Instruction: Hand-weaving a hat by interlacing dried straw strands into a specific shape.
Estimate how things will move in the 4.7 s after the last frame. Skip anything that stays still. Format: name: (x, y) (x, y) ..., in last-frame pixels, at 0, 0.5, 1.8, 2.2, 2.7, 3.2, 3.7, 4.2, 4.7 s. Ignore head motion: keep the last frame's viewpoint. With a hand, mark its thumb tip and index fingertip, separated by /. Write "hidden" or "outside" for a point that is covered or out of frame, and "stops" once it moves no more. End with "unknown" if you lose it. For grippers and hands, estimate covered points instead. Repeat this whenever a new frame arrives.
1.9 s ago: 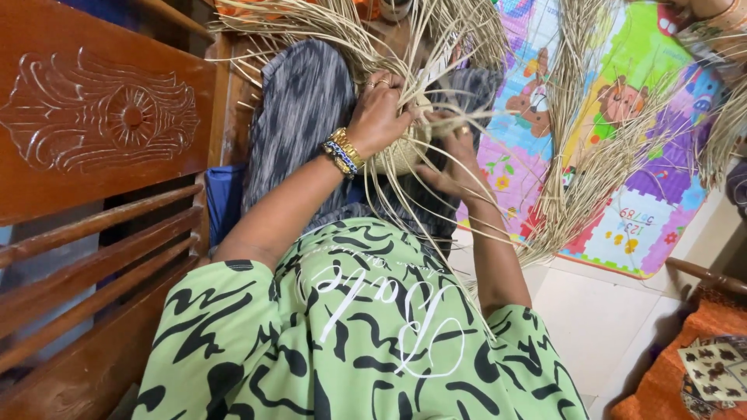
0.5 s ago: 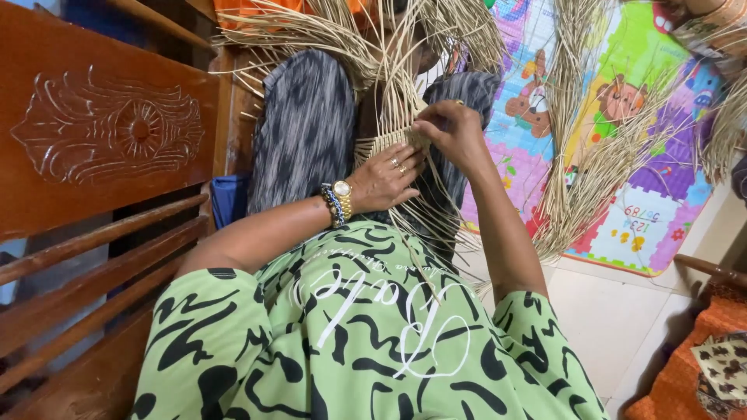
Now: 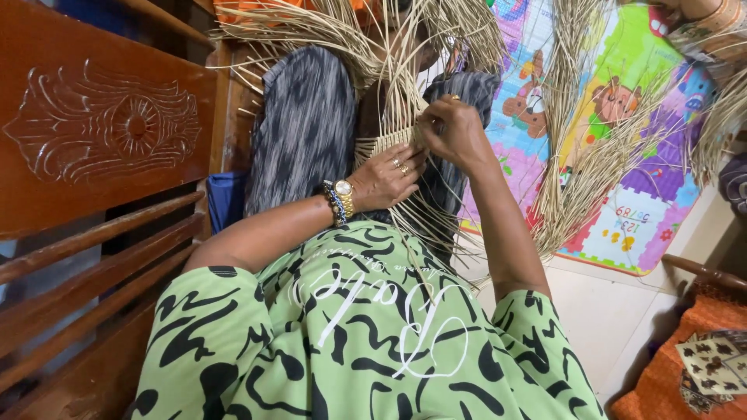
partly woven straw hat: (394, 147) (396, 145) (393, 142) (387, 146) (380, 149) (381, 149) (380, 148) (377, 127) (381, 122)
left hand: (422, 184)/(425, 165) (422, 187)/(425, 165) (371, 127)/(374, 129) (372, 128)/(377, 128) (368, 131)/(373, 123) (362, 131)/(369, 124) (365, 133)/(371, 125) (330, 113)/(328, 109) (228, 43)/outside
right hand: (424, 121)/(426, 123) (416, 120)/(422, 121) (423, 115)/(414, 114) (408, 121)/(402, 121) (394, 127)/(381, 130) (373, 115)/(371, 114) (371, 108)/(386, 110) (361, 123)/(361, 123) (359, 125)/(357, 126)

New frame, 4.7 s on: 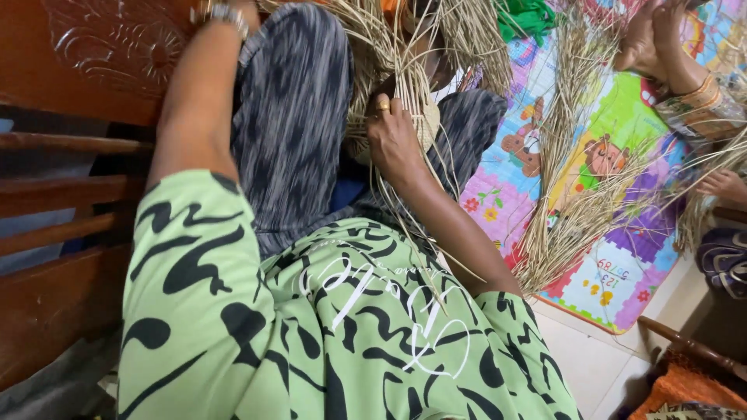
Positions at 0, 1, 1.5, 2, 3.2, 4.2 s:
partly woven straw hat: (399, 131) (401, 148) (399, 162) (410, 151) stops
left hand: (258, 27)/outside (392, 130)/(386, 127) (392, 146)/(392, 126) (410, 148)/(400, 105) (460, 120)/(453, 80) (402, 136)/(406, 131)
right hand: (378, 130)/(375, 130) (424, 163)/(404, 185) (409, 141)/(406, 142) (638, 23)/(534, 14) (423, 145)/(438, 124) (406, 142)/(406, 135)

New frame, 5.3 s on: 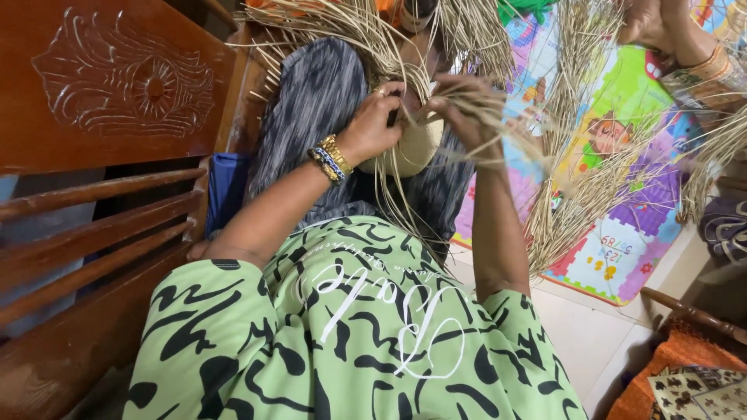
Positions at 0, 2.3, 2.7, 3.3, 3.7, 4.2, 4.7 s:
left hand: (403, 126)/(406, 116) (409, 126)/(412, 119) (408, 122)/(411, 120) (413, 129)/(416, 117) (421, 132)/(416, 122) (430, 126)/(412, 104) (423, 40)/(411, 45)
right hand: (426, 106)/(431, 83) (416, 125)/(418, 126) (442, 130)/(444, 126) (434, 129)/(430, 116) (440, 133)/(441, 118) (406, 182)/(427, 135) (484, 267)/(466, 270)

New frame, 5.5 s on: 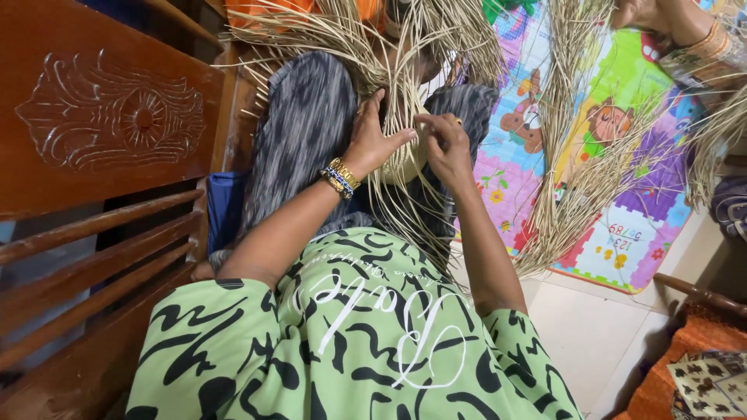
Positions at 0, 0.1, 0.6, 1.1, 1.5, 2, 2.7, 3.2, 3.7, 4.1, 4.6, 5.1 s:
partly woven straw hat: (400, 152) (401, 151) (401, 151) (400, 156) (401, 150) (417, 132) (395, 151) (395, 152) (395, 154) (393, 153) (392, 153) (393, 146)
left hand: (414, 132)/(381, 89) (412, 132)/(380, 89) (416, 123)/(382, 89) (416, 128)/(423, 125) (416, 126)/(417, 131) (410, 119)/(407, 118) (377, 134)/(374, 142) (376, 135)/(374, 143) (379, 139)/(378, 144) (377, 132)/(376, 140) (372, 134)/(373, 146) (368, 136)/(373, 144)
right hand: (429, 135)/(415, 118) (425, 130)/(410, 113) (422, 126)/(422, 121) (418, 127)/(423, 123) (425, 114)/(425, 119) (354, 174)/(351, 166) (392, 107)/(399, 111) (392, 105)/(395, 105) (390, 110)/(392, 110) (388, 104)/(393, 106) (390, 100)/(396, 106) (422, 82)/(416, 78)

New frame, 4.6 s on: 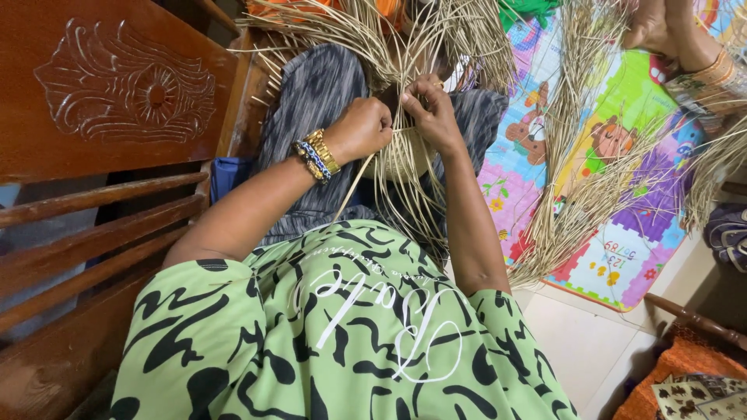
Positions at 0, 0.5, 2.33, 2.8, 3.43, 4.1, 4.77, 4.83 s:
partly woven straw hat: (400, 150) (402, 144) (410, 139) (409, 136) (393, 155) (401, 153) stops
left hand: (382, 129)/(382, 141) (377, 132)/(382, 139) (289, 28)/(301, 25) (252, 120)/(248, 130) (387, 129)/(381, 127) (398, 148)/(388, 120) (411, 133)/(389, 83) (417, 131)/(391, 81)
right hand: (403, 97)/(408, 104) (437, 81)/(431, 77) (357, 166)/(381, 136) (350, 160)/(375, 134) (399, 186)/(413, 127) (423, 58)/(437, 32) (423, 108)/(424, 102) (427, 117)/(428, 107)

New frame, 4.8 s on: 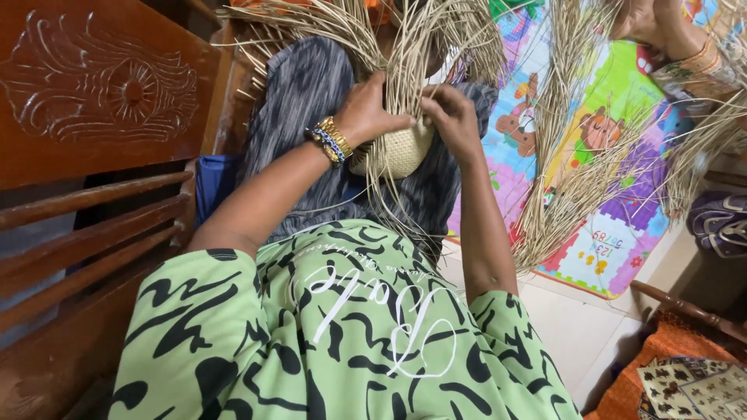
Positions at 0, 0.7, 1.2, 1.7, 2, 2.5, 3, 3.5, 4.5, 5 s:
left hand: (408, 123)/(381, 73) (415, 112)/(401, 108) (422, 111)/(434, 58) (383, 121)/(383, 116) (384, 126)/(387, 120) (382, 124)/(387, 119) (387, 127)/(390, 117) (392, 123)/(393, 118) (395, 123)/(399, 119) (392, 123)/(399, 118)
right hand: (418, 108)/(419, 97) (431, 114)/(423, 110) (399, 120)/(413, 64) (390, 124)/(402, 95) (391, 136)/(394, 124) (394, 129)/(398, 115) (408, 119)/(416, 106) (403, 148)/(409, 131) (406, 134)/(414, 120) (409, 130)/(421, 120)

